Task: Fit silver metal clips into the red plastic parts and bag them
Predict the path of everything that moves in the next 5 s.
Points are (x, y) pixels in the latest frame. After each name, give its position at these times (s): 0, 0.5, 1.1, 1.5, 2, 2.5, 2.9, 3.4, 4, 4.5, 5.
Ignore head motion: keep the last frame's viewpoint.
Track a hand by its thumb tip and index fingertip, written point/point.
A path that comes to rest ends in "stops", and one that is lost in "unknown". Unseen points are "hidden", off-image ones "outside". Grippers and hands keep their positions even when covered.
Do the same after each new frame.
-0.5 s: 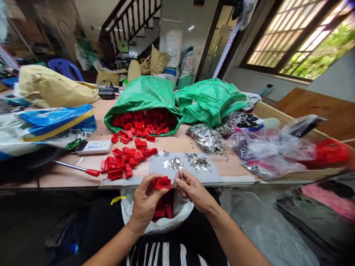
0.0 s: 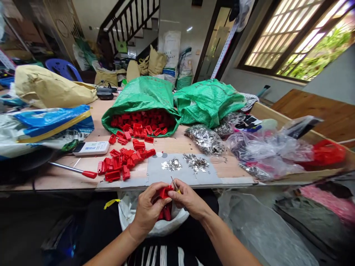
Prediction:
red plastic housing: (165, 192) (157, 177) (157, 178) (157, 176) (154, 182) (157, 190) (158, 191) (158, 195) (155, 198) hidden hidden
red plastic housing: (113, 176) (113, 176) (113, 176) (113, 176) (113, 176) (113, 176) (113, 176) (113, 176) (113, 176) (114, 175) (119, 179)
small yellow-handled pick tool: (176, 188) (173, 181) (171, 185) (172, 184) (172, 183) hidden hidden hidden hidden hidden hidden
left hand: (168, 196)/(168, 185) (158, 181)/(161, 171) (159, 182)/(162, 172) (159, 181)/(161, 174) (158, 187)/(158, 178) (154, 184)/(153, 186) (155, 186)/(159, 186) (158, 193)/(154, 192) (159, 201)/(153, 181) (120, 178)/(116, 169) (117, 179)/(120, 175)
right hand: (169, 190)/(173, 191) (171, 183)/(168, 180) (168, 184)/(165, 184) (166, 185)/(162, 185) (173, 186)/(169, 183) (165, 197)/(159, 183) (166, 194)/(160, 189) (170, 187)/(163, 185) (169, 189)/(164, 187) (166, 188)/(161, 186) (184, 172)/(181, 171)

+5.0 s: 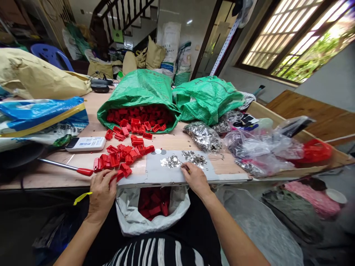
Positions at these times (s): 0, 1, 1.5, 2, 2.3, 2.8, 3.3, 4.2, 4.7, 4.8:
red plastic housing: (118, 176) (151, 191) (156, 189) (158, 189) (156, 187) (156, 186) (158, 188) (157, 188) (157, 184) (160, 184)
small yellow-handled pick tool: hidden hidden hidden hidden (182, 173) (174, 183) (174, 184) (195, 176) (205, 173) (202, 175)
left hand: (115, 176)/(118, 172) (154, 193)/(152, 179) (159, 193)/(157, 179) (156, 187)/(158, 178) (160, 190)/(156, 180) (162, 190)/(159, 182) (163, 192)/(162, 183) (163, 193)/(160, 183) (163, 188)/(158, 178) (164, 188)/(160, 178)
right hand: (183, 168)/(181, 168) (175, 166)/(174, 167) (186, 170)/(182, 169) (181, 169)/(180, 169) (175, 173)/(176, 175) (164, 181)/(167, 186) (165, 180)/(168, 186) (197, 171)/(197, 172) (198, 170)/(197, 169) (193, 172)/(192, 172)

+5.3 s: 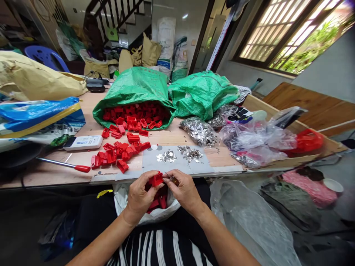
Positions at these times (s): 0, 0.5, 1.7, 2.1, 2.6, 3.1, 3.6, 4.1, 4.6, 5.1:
red plastic housing: (156, 180) (156, 180) (159, 192) (156, 191) (152, 180) (150, 176) (156, 179) (155, 178) (156, 175) (156, 169)
small yellow-handled pick tool: (173, 180) (171, 180) (173, 186) (170, 186) (175, 172) (178, 161) (170, 177) (173, 179) (172, 173) (170, 175)
left hand: (160, 183)/(158, 173) (160, 184)/(158, 174) (163, 195)/(163, 185) (160, 195)/(158, 184) (155, 183)/(151, 176) (153, 179)/(149, 169) (158, 182)/(159, 168) (155, 178)/(154, 165) (160, 179)/(158, 168) (158, 173)/(161, 164)
right hand: (166, 179)/(163, 179) (164, 179)/(161, 182) (166, 191)/(169, 186) (163, 193)/(165, 187) (174, 162)/(174, 162) (173, 161)/(172, 163) (159, 179)/(163, 176) (163, 178)/(166, 178) (167, 175)/(165, 172) (167, 175)/(164, 174)

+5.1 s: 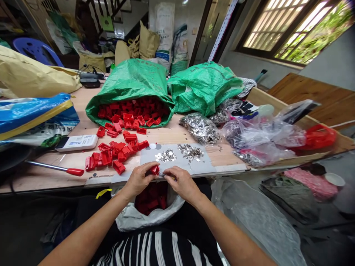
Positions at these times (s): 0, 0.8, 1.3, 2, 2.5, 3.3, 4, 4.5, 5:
red plastic housing: (154, 170) (155, 170) (150, 176) (149, 187) hidden hidden hidden hidden hidden
red plastic housing: (119, 167) (119, 167) (119, 167) (119, 167) (119, 167) (120, 173) (149, 183) (153, 185) (155, 188)
small yellow-handled pick tool: (169, 176) (168, 176) (167, 177) hidden hidden hidden (201, 168) (179, 184) (170, 188)
left hand: (156, 175)/(160, 165) (158, 175)/(161, 166) (155, 181)/(154, 172) (147, 179)/(150, 182) (151, 189)/(151, 185) (126, 173)/(121, 170) (146, 179)/(149, 176) (155, 187)/(152, 174) (158, 192)/(157, 181)
right hand: (166, 177)/(163, 175) (164, 176)/(160, 176) (169, 180)/(164, 177) (157, 190)/(150, 183) (167, 183)/(160, 182) (194, 163)/(194, 162) (192, 164)/(191, 164) (169, 183)/(168, 183) (166, 189)/(161, 188)

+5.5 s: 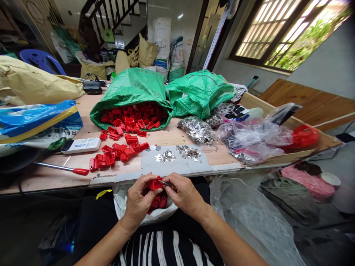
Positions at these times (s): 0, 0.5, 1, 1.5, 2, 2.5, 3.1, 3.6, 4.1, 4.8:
red plastic housing: (156, 184) (154, 184) (157, 186) (157, 190) (157, 195) (154, 186) (147, 177) (148, 173) (151, 176) (155, 178)
small yellow-handled pick tool: (170, 185) (171, 185) (173, 182) (170, 183) (171, 188) (169, 183) (172, 174) (174, 168) (167, 175) (169, 179)
left hand: (158, 188)/(157, 178) (158, 188)/(155, 178) (159, 190)/(157, 180) (160, 192)/(160, 183) (161, 200)/(160, 189) (155, 191)/(151, 181) (150, 180)/(145, 173) (150, 175)/(147, 164) (151, 175)/(149, 165) (153, 178)/(154, 167)
right hand: (167, 186)/(161, 186) (164, 185)/(159, 186) (164, 184)/(168, 185) (161, 186)/(166, 184) (163, 194)/(167, 189) (162, 187)/(166, 184) (171, 160)/(171, 160) (167, 167)/(166, 168) (163, 177)/(158, 176) (163, 186)/(159, 182)

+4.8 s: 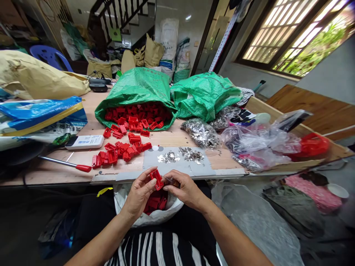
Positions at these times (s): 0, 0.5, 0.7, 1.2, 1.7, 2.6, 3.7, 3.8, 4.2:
red plastic housing: (157, 180) (152, 171) (152, 169) (153, 169) (153, 169) (151, 179) hidden hidden hidden
red plastic housing: (146, 147) (146, 147) (146, 147) (146, 147) (146, 147) (146, 147) (146, 147) (146, 145) (152, 159)
small yellow-handled pick tool: (171, 181) (171, 174) (169, 175) (164, 174) hidden hidden hidden hidden hidden
left hand: (156, 179)/(156, 168) (156, 176)/(156, 166) (155, 174)/(157, 166) (156, 174)/(158, 166) (155, 174)/(158, 167) (149, 173)/(151, 173) (144, 181)/(144, 179) (143, 180)/(143, 178) (144, 176)/(143, 172)
right hand: (164, 188)/(161, 183) (168, 177)/(163, 172) (165, 176)/(162, 174) (164, 175)/(160, 174) (162, 174)/(159, 174) (158, 182)/(153, 173) (151, 149)/(151, 141) (150, 147)/(149, 140) (158, 158)/(156, 156)

